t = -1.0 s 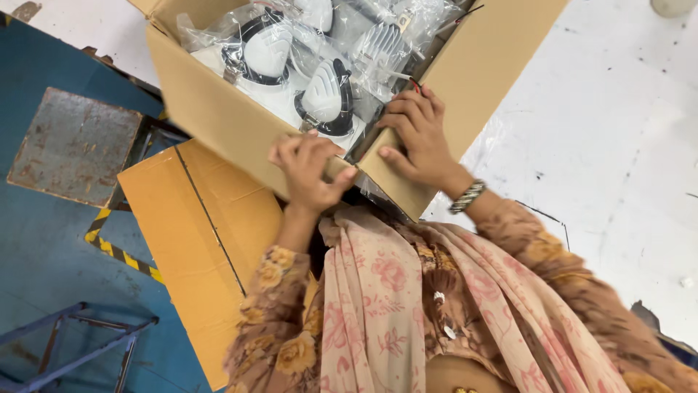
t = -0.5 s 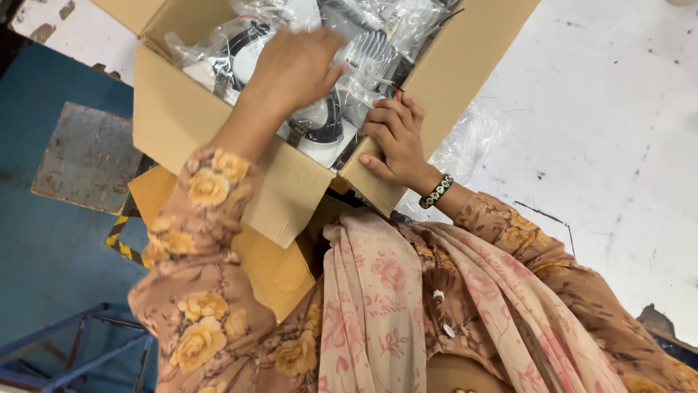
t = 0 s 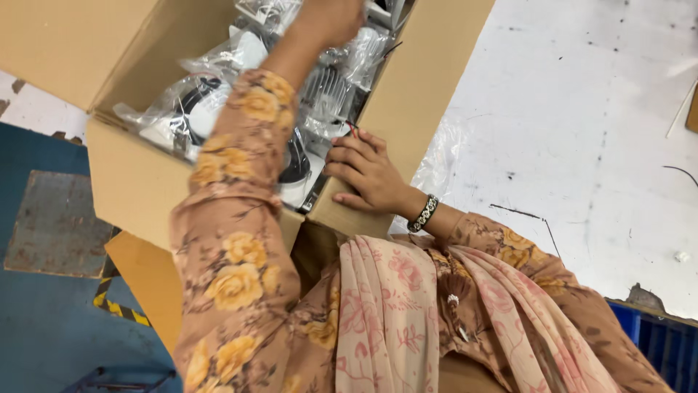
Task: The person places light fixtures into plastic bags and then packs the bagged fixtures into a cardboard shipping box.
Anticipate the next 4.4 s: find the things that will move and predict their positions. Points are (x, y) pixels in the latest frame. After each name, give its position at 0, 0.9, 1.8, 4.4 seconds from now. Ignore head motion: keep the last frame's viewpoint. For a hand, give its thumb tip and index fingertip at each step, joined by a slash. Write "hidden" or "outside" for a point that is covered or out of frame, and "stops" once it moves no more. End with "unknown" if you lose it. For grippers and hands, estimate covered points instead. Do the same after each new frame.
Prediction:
large cardboard shipping box: (267, 98) (262, 63) (247, 109) (289, 157)
left hand: (353, 29)/(352, 26) outside (21, 134)/(12, 114) outside
right hand: (333, 195)/(327, 169) (330, 202)/(323, 171) (456, 140)/(449, 140) (389, 34)/(382, 31)

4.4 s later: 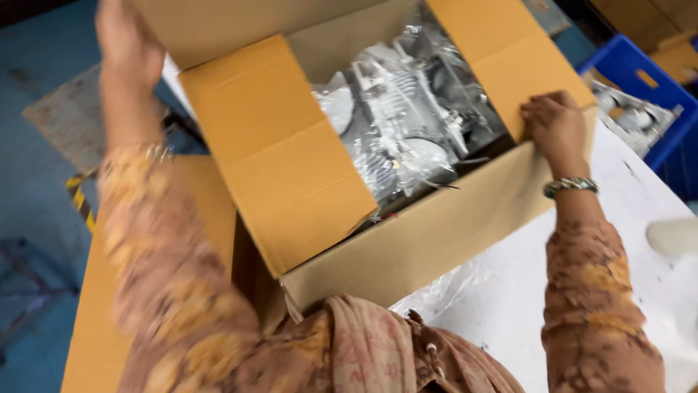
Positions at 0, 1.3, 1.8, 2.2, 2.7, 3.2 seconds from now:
large cardboard shipping box: (382, 147) (366, 129) (388, 138) (369, 109) stops
clear plastic bags: (442, 293) (442, 293) (442, 293) (488, 250) (485, 344) (457, 329)
left hand: (149, 14)/(182, 27) (275, 81)/(264, 68) (394, 89)/(398, 85) (448, 287)/(464, 272) (403, 310)/(421, 283) (403, 349)/(416, 344)
right hand: (528, 114)/(525, 109) (456, 119)/(461, 121) (506, 183)/(517, 178) (398, 264)/(415, 243) (416, 346)/(423, 343) (416, 339)/(414, 342)

